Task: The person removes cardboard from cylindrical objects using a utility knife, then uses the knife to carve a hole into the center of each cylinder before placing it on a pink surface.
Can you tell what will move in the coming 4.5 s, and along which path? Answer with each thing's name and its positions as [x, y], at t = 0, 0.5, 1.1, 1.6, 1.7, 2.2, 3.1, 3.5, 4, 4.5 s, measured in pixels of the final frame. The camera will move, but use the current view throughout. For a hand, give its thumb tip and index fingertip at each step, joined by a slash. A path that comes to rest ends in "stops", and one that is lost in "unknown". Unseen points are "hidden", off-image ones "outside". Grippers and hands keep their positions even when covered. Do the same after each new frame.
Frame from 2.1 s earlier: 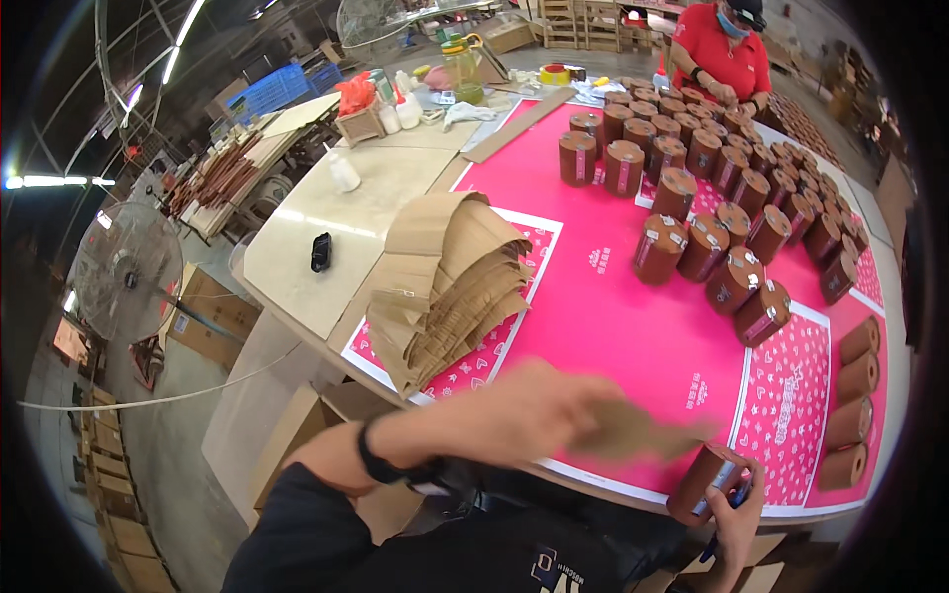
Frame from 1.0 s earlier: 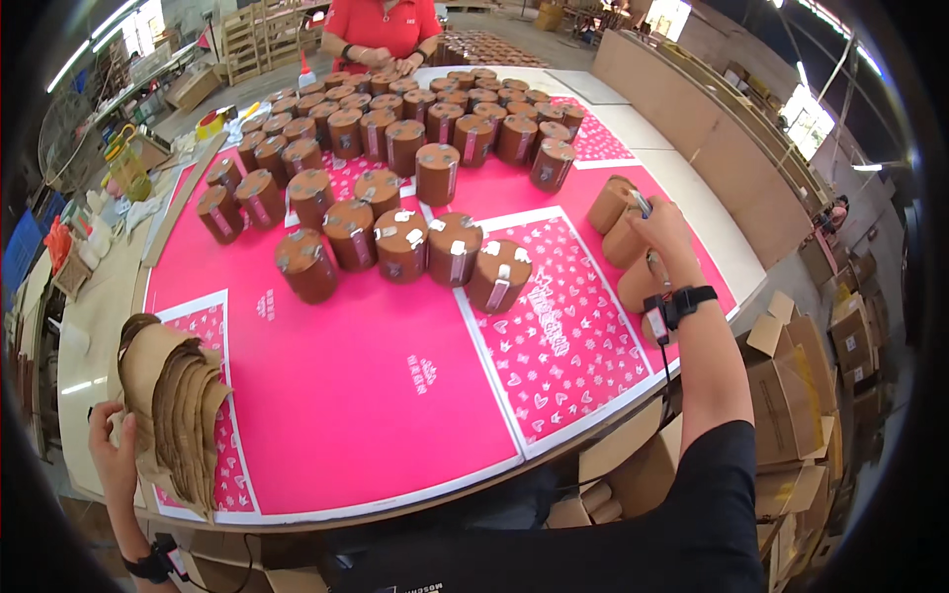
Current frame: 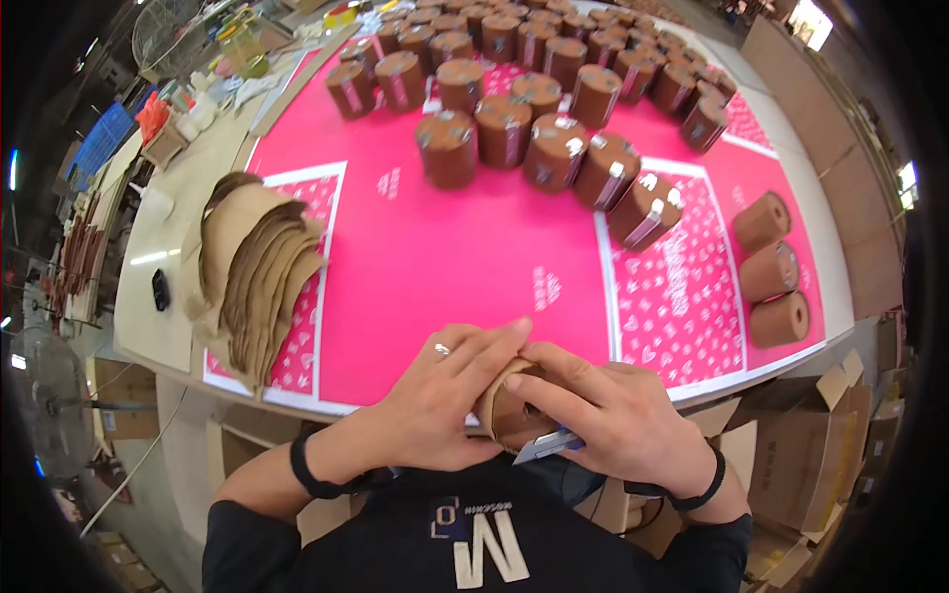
brown cylinder with center hole: [517, 408] [476, 394] [457, 392] [475, 397] [492, 367] [495, 374] [480, 402] [481, 403] [483, 400] [550, 403]
blue utility knife: [549, 443] [568, 415] [548, 418] [555, 439] [547, 435] [562, 443] [520, 384] [518, 392] [507, 448] [548, 420]
tan cardboard wrapper: [495, 397] [475, 429] [457, 391] [479, 354] [492, 367] [494, 376] [475, 406] [475, 407] [491, 402] [437, 402]
left hand: [504, 422]/[519, 328] [472, 432]/[460, 352] [445, 383]/[446, 345] [475, 440]/[447, 371] [475, 448]/[445, 370] [495, 347]/[495, 317] [482, 348]/[483, 353] [482, 348]/[480, 359] [468, 326]/[476, 345] [366, 308]/[386, 337]
right hand: [556, 428]/[524, 368] [531, 418]/[544, 375] [513, 432]/[532, 375] [509, 428]/[524, 388] [508, 436]/[517, 394] [533, 432]/[534, 388] [518, 388]/[524, 373] [511, 397]/[520, 382] [504, 458]/[514, 442] [510, 434]/[559, 372]

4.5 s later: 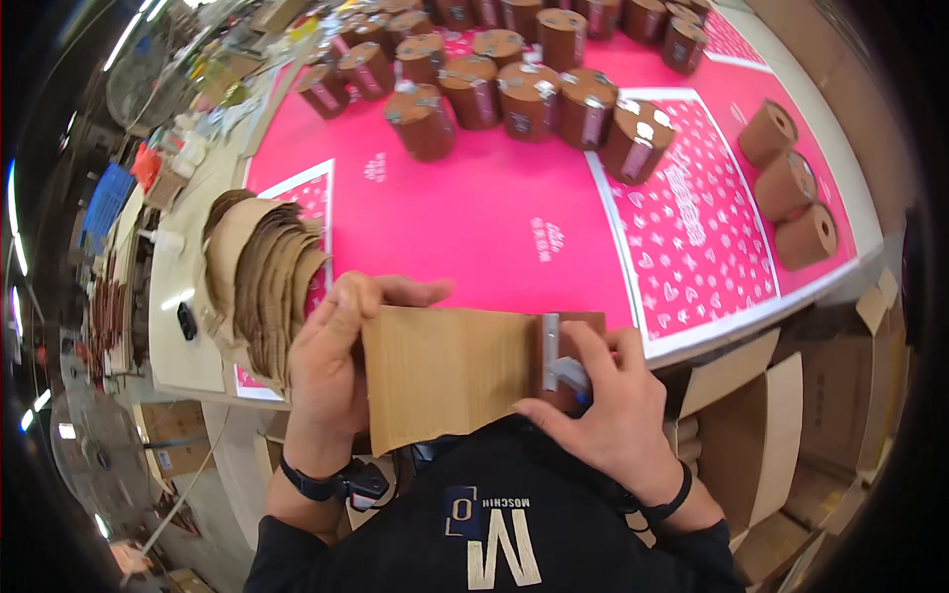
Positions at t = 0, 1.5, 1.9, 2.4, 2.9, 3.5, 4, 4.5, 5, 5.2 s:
brown cylinder with center hole: [568, 360] [515, 345] [480, 351] [513, 345] [521, 334] [521, 334] [524, 341] [522, 356] [499, 376] [497, 377]
blue utility knife: [572, 380] [591, 369] [615, 392] [568, 376] [587, 373] [492, 358] [475, 406] [465, 400] [446, 423] [448, 421]
tan cardboard wrapper: [448, 374] [231, 256] stops
left hand: [358, 287]/[382, 313] [402, 362]/[377, 284] [502, 348]/[473, 287] [475, 310]/[503, 354] [458, 323]/[460, 322] [454, 383]/[474, 352] [456, 430]/[450, 389] [459, 433]/[449, 376] [420, 465]/[421, 410] [429, 462]/[423, 407]
right hand: [535, 400]/[578, 326] [539, 377]/[560, 297] [584, 360]/[592, 309] [527, 394]/[555, 319] [550, 380]/[587, 309] [561, 369]/[604, 269] [512, 385]/[547, 291] [503, 409]/[542, 314] [492, 424]/[507, 349] [491, 427]/[503, 354]

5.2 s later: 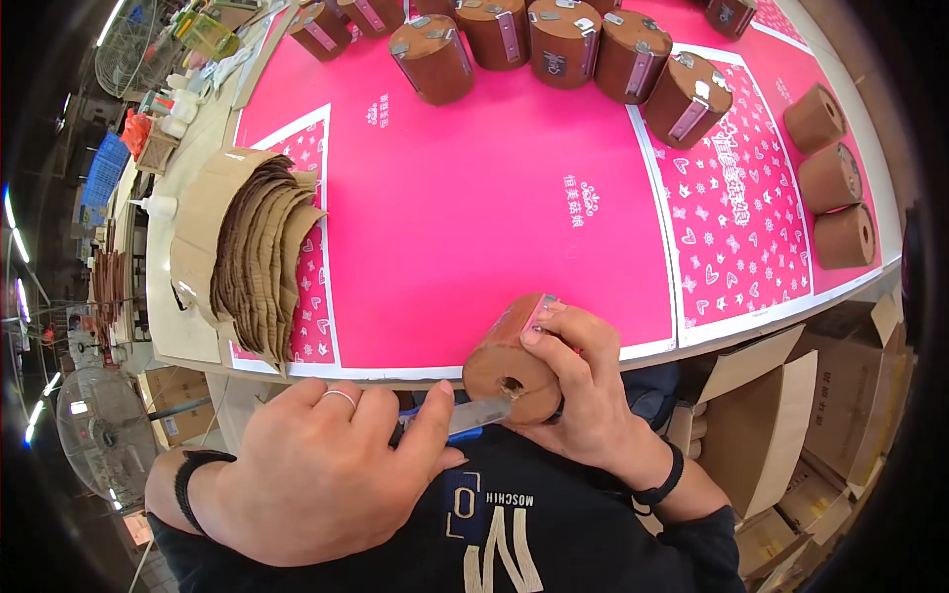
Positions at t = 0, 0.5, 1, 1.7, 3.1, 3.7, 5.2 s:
brown cylinder with center hole: [515, 362] [516, 363] [540, 350] [550, 344] hidden hidden [556, 304]
blue utility knife: [457, 418] [459, 415] [473, 390] [428, 351] [580, 290] [576, 277] [515, 301]
left hand: [435, 465]/[428, 402] [443, 457]/[433, 399] [453, 429]/[466, 366] [453, 380]/[424, 326] [604, 343]/[589, 272] [613, 344]/[586, 257] [554, 350]/[539, 263]
right hand: [504, 412]/[525, 338] [501, 411]/[527, 340] [509, 386]/[568, 302] [556, 377]/[583, 313] [613, 329]/[611, 310] [606, 307]/[613, 291] [719, 278]/[713, 277]

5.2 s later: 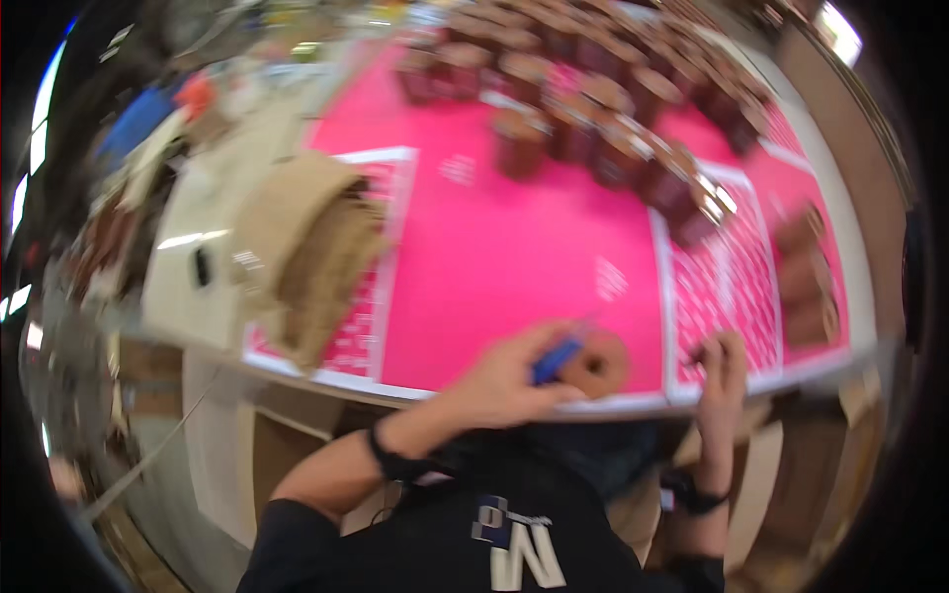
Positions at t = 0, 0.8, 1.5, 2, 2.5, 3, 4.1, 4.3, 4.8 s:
brown cylinder with center hole: [593, 365] [574, 384] [564, 394] stops
blue utility knife: [556, 359] [533, 397] [530, 397] [535, 395] [534, 397] [539, 417] [536, 407] [531, 406] [533, 399]
left hand: [581, 402]/[581, 332] [533, 397]/[496, 408] [536, 398]/[491, 402] [537, 398]/[493, 393] [537, 401]/[492, 398] [544, 415]/[505, 417] [536, 413]/[492, 418] stops
right hand: [710, 363]/[705, 362] [546, 425]/[588, 341] [532, 425]/[587, 351] [530, 425]/[579, 351] [528, 424]/[579, 354] [526, 419]/[589, 356] [536, 430]/[591, 355] [541, 426]/[602, 350] [539, 424]/[589, 360]

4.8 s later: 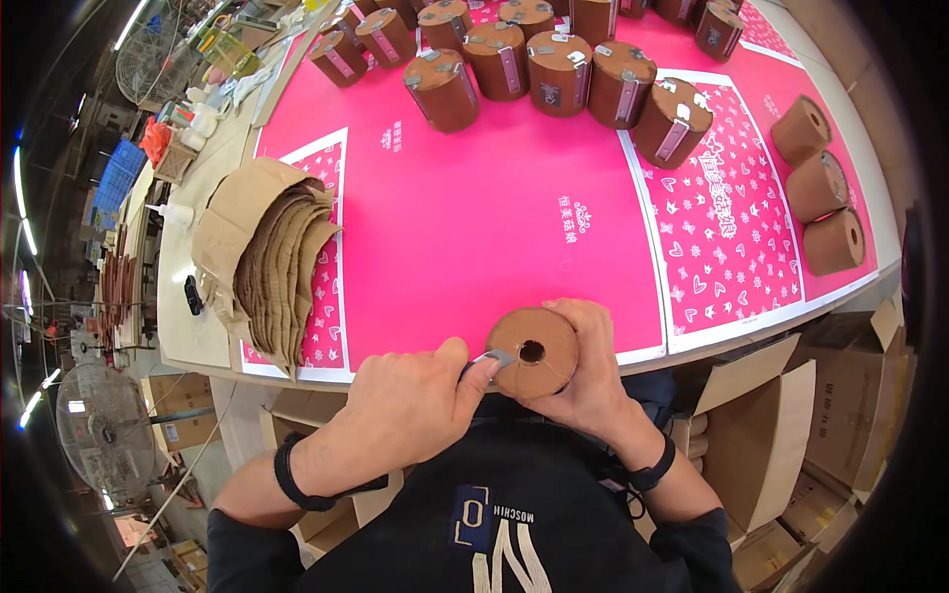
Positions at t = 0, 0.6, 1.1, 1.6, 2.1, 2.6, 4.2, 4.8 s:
brown cylinder with center hole: [532, 353] [530, 356] [532, 353] [533, 350] [532, 348] [532, 350] [483, 339] [493, 343]
blue utility knife: [488, 360] [489, 362] [502, 383] [487, 357] [497, 369] [506, 389] [424, 333] [447, 347]
left hand: [491, 368]/[445, 382] [490, 371]/[445, 387] [500, 382]/[455, 388] [484, 363]/[441, 378] [499, 374]/[455, 387] [507, 388]/[461, 397] [395, 369]/[431, 322] [425, 344]/[448, 322]
right hand: [515, 384]/[550, 306] [507, 383]/[550, 302] [509, 386]/[548, 303] [499, 384]/[555, 298] [503, 381]/[552, 300] [502, 379]/[552, 301] [474, 375]/[505, 291] [483, 376]/[514, 294]

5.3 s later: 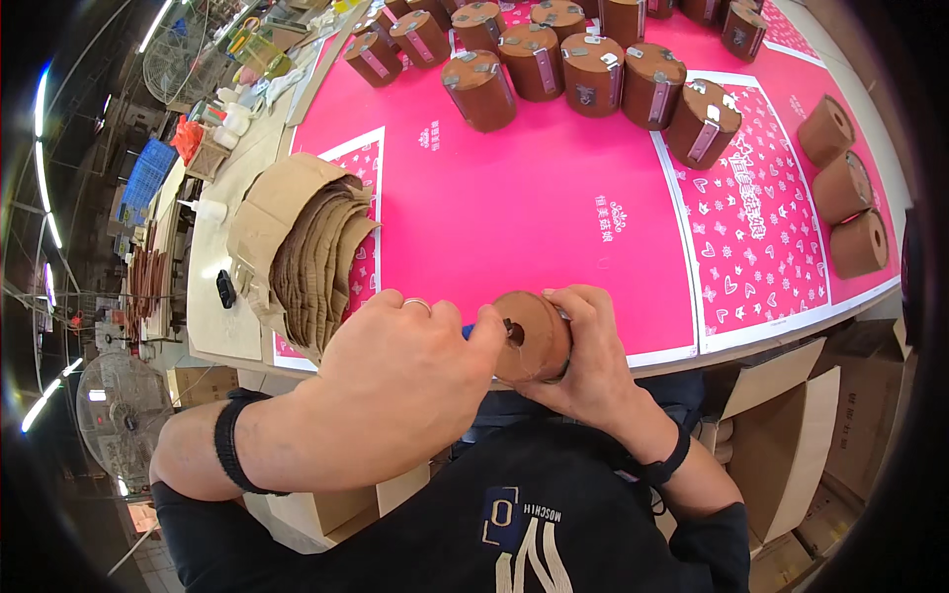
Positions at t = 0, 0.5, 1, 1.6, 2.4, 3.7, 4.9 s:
blue utility knife: [473, 332] [512, 326] [498, 325] [496, 325] [495, 349] [505, 337] [530, 335]
left hand: [447, 373]/[483, 312] [461, 353]/[476, 323] [477, 339]/[496, 313] [445, 371]/[480, 318] [476, 357]/[494, 331] [464, 361]/[458, 346] [454, 409]/[478, 361]
right hand: [515, 373]/[548, 290] [519, 371]/[554, 288] [529, 375]/[551, 288] [525, 371]/[558, 288] [530, 373]/[552, 294] [528, 368]/[545, 283] [535, 367]/[551, 282]

